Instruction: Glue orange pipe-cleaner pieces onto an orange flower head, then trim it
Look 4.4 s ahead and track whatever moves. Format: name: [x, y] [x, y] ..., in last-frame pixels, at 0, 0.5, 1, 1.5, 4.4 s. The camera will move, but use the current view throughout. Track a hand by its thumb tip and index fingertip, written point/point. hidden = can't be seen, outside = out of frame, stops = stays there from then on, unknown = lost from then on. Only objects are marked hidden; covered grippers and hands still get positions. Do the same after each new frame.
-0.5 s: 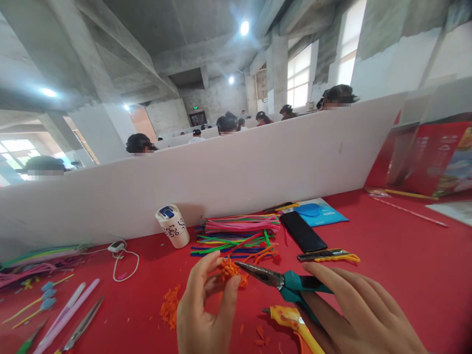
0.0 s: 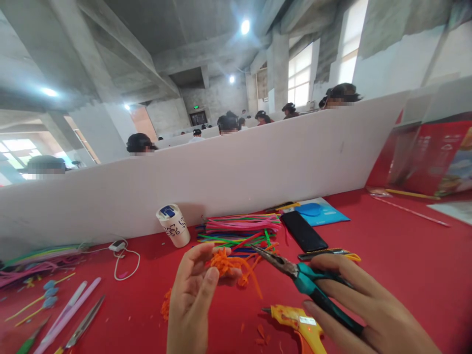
orange pipe-cleaner flower head: [223, 265] [232, 271] [233, 274] [234, 276] [231, 281]
needle-nose pliers with teal and black handles: [301, 275] [299, 285] [298, 291] [297, 292] [292, 295]
left hand: [214, 263]/[211, 248] [222, 272]/[220, 252] [231, 279]/[219, 252] [232, 279]/[220, 254] [228, 281]/[220, 261]
right hand: [310, 302]/[308, 299] [310, 307]/[307, 304] [312, 314]/[304, 306] [310, 315]/[304, 308] [302, 318]/[301, 325]

